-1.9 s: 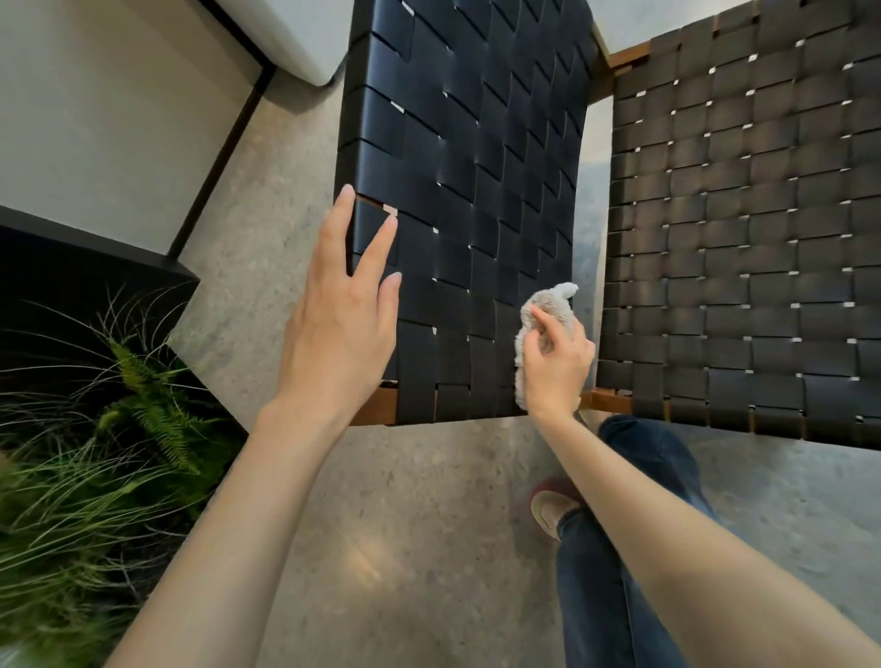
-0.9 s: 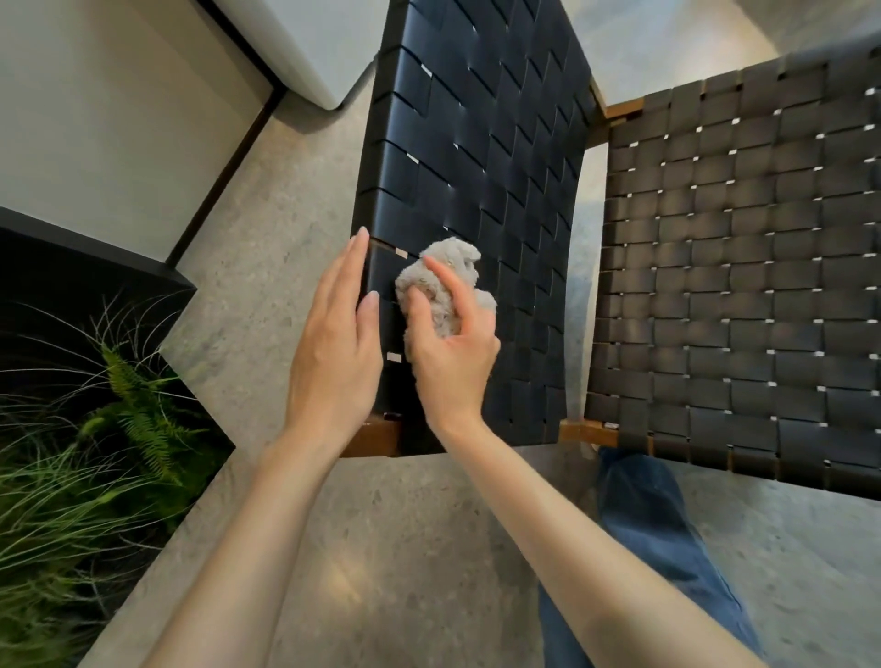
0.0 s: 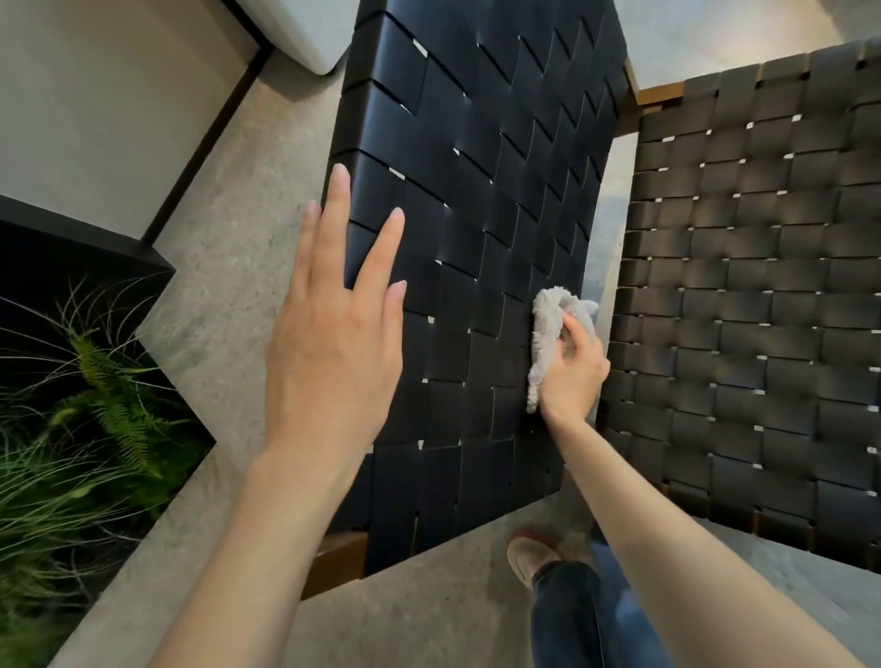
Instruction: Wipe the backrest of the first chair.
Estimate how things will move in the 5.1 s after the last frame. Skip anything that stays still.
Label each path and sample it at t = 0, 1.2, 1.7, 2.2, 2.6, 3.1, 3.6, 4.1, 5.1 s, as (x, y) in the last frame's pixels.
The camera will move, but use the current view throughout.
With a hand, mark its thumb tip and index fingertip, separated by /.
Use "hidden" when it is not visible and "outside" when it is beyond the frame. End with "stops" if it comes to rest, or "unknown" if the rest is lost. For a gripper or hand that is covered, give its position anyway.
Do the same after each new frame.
gray fluffy cleaning cloth: (556, 325) (558, 297) (562, 315) (418, 38) (567, 211) (561, 217) outside (583, 133) outside
left hand: (396, 284)/(387, 210) (397, 288)/(394, 215) (395, 288)/(396, 215) (351, 174)/(327, 89) (415, 108)/(390, 8) (415, 113)/(400, 27) (399, 50)/outside outside outside
right hand: (555, 333)/(554, 310) (544, 312)/(546, 290) (552, 324)/(552, 313) (386, 90)/(380, 21) (552, 236)/(554, 205) (554, 231)/(556, 204) outside (575, 152)/(575, 124) outside

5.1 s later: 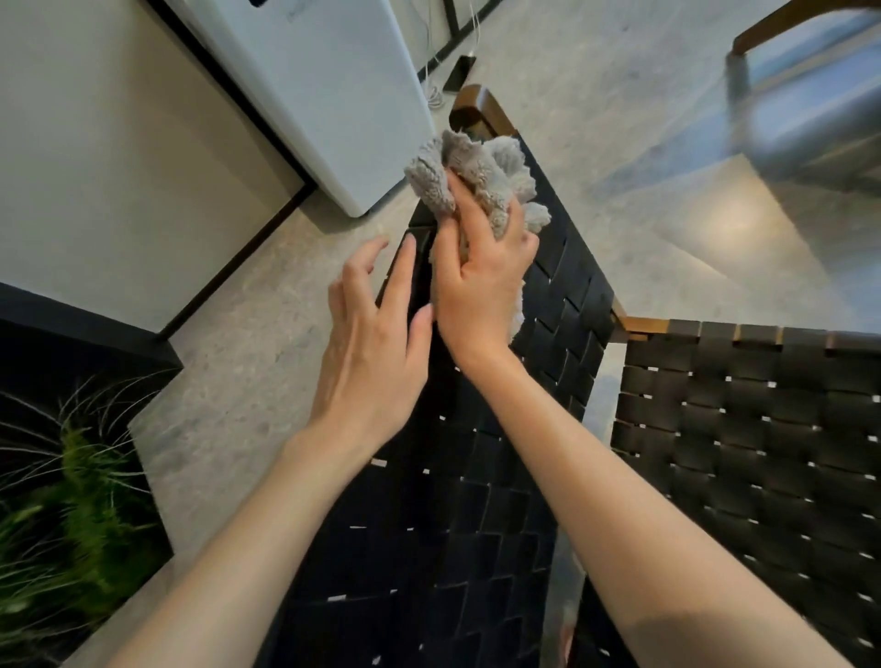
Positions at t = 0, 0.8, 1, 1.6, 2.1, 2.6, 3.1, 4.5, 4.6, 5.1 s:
gray fluffy cleaning cloth: (479, 186) (591, 320) (604, 368) (517, 150) (603, 279) (601, 354) (550, 468) outside outside outside
left hand: (429, 307)/(405, 237) (449, 283)/(443, 212) (447, 282)/(446, 214) (448, 283)/(445, 213) (446, 284)/(447, 215) (445, 283)/(447, 215) (420, 345)/(411, 270) outside outside outside
right hand: (453, 219)/(451, 173) (580, 339)/(584, 316) (599, 378)/(601, 365) (497, 177)/(507, 134) (593, 296)/(593, 275) (593, 362)/(593, 348) (539, 470)/(539, 435) outside outside outside

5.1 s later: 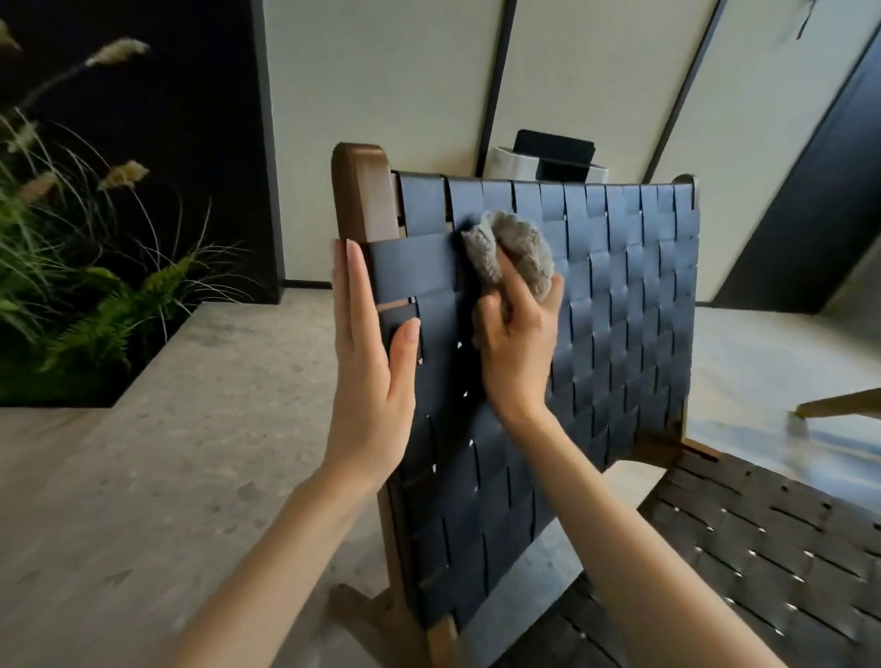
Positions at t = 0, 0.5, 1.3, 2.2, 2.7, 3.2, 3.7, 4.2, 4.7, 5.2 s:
gray fluffy cleaning cloth: (507, 255) (568, 320) (521, 391) (466, 468) (571, 440) (494, 522) (579, 483) (534, 602) outside (603, 666)
left hand: (410, 314)/(351, 248) (424, 428)/(376, 364) (420, 488)/(392, 415) (418, 489)/(398, 423) (417, 487)/(392, 416) (439, 517)/(401, 446) (432, 549)/(393, 470) (439, 578)/(407, 480) outside (503, 584)/(520, 573)
right hand: (492, 291)/(488, 244) (557, 351)/(555, 312) (508, 431)/(507, 380) (445, 515)/(459, 446) (549, 459)/(550, 441) (484, 577)/(488, 513) (557, 524)/(567, 465) (501, 635)/(543, 555) outside (686, 591)/(676, 572)

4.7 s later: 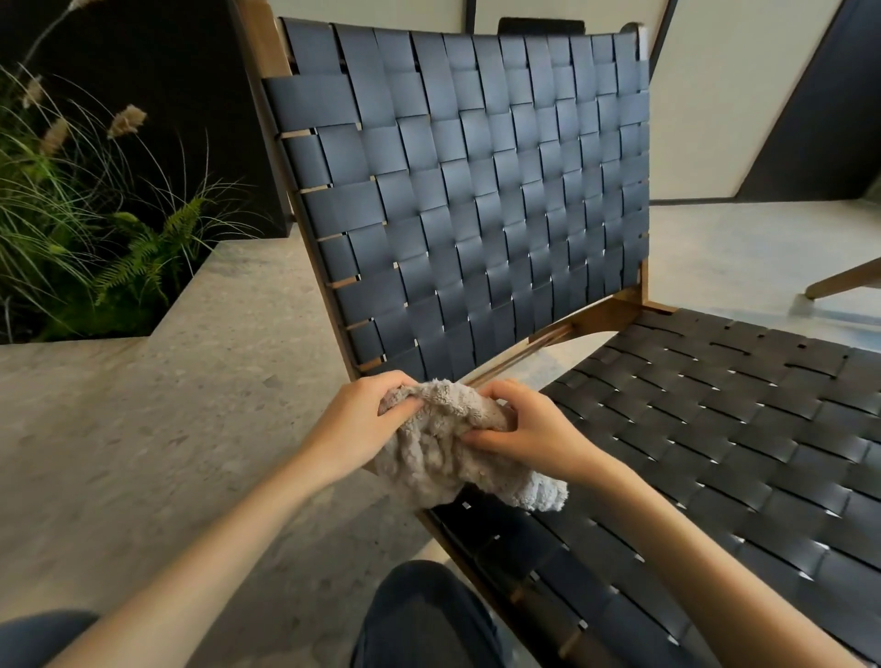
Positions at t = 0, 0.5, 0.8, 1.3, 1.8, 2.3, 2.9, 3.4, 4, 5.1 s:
gray fluffy cleaning cloth: (452, 443) (474, 387) (491, 373) (493, 509) (496, 491) (428, 422) (202, 282) (228, 34) (260, 119) (342, 395)
left hand: (424, 394)/(426, 396) (397, 334)/(411, 328) (413, 319)/(424, 322) (421, 453)/(424, 421) (499, 520)/(491, 488) (389, 369)/(422, 374) (151, 223)/(174, 228) (264, 12)/outside (288, 130)/(257, 73) (377, 408)/(338, 369)
right hand: (459, 437)/(467, 406) (545, 341)/(535, 326) (591, 337)/(578, 351) (531, 438)/(526, 411) (560, 509)/(524, 470) (453, 419)/(439, 386) (356, 251)/(341, 187) (337, 188)/(299, 88) (343, 199)/(313, 110) (402, 376)/(376, 310)

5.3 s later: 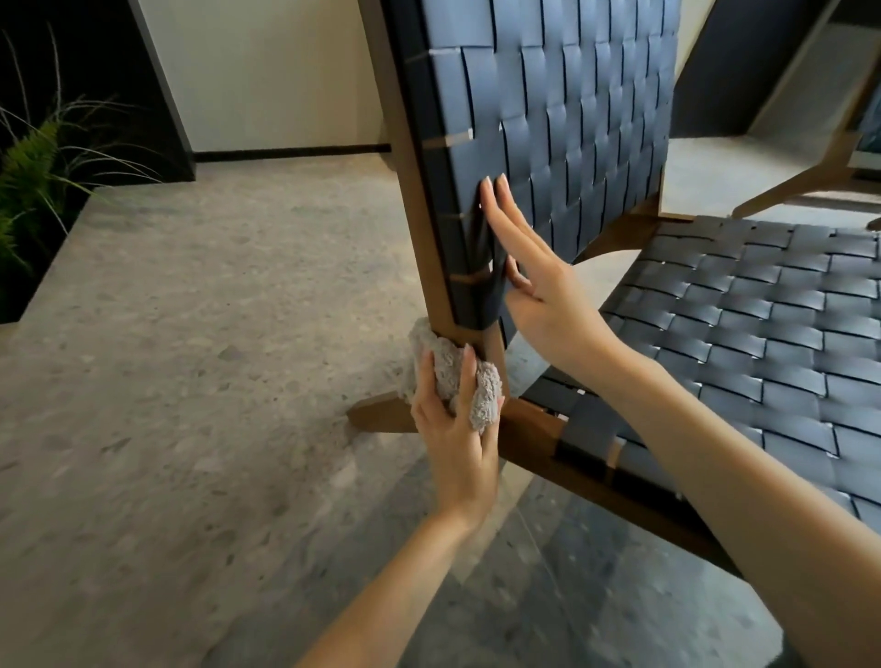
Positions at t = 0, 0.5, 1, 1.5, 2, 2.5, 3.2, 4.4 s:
gray fluffy cleaning cloth: (453, 375) (475, 448) (537, 388) (505, 413) (624, 492) (527, 557) (522, 469) (867, 610)
left hand: (495, 397)/(465, 345) (504, 455)/(448, 385) (499, 379)/(474, 359) (471, 402)/(462, 385) (577, 446)/(567, 442) (561, 443)/(543, 458) (449, 387)/(444, 387) (815, 609)/outside
right hand: (510, 292)/(488, 191) (533, 382)/(492, 325) (569, 347)/(571, 315) (527, 391)/(513, 374) (646, 431)/(623, 418) (542, 559)/(560, 488) (587, 417)/(569, 404) outside

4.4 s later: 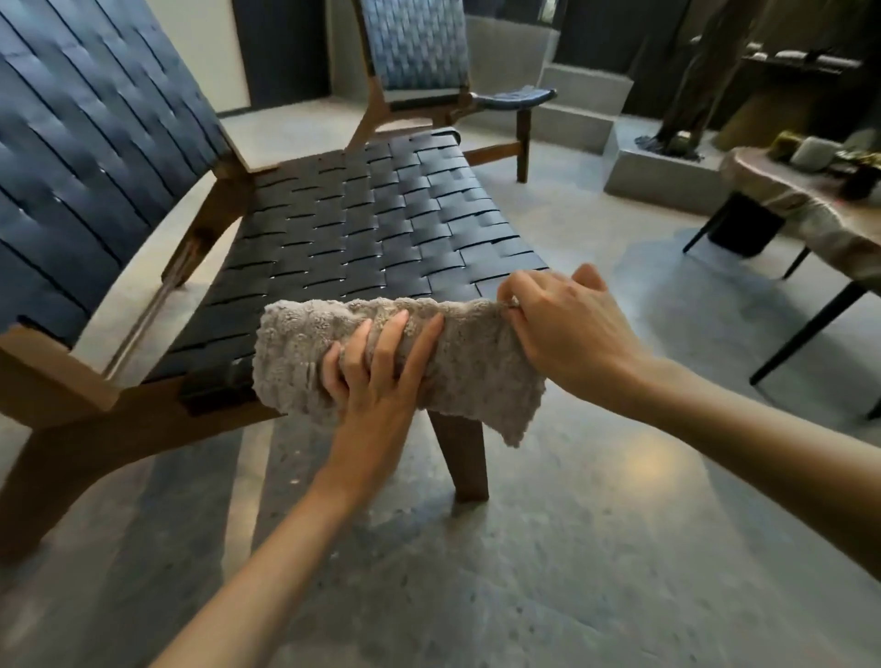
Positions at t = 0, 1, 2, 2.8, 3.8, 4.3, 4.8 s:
gray fluffy cleaning cloth: (399, 358) (481, 327) (457, 403) (461, 472) (447, 414) (188, 486) (61, 475)
left hand: (402, 380)/(429, 320) (500, 351)/(533, 292) (449, 400)/(424, 392) (464, 477)/(460, 455) (423, 394)/(424, 395) (158, 476)/(109, 466) outside
right hand: (512, 296)/(503, 303) (567, 320)/(585, 271) (469, 386)/(468, 382) (476, 470)/(472, 440) (463, 402)/(478, 385) (238, 487)/(248, 479) (111, 470)/(121, 469)

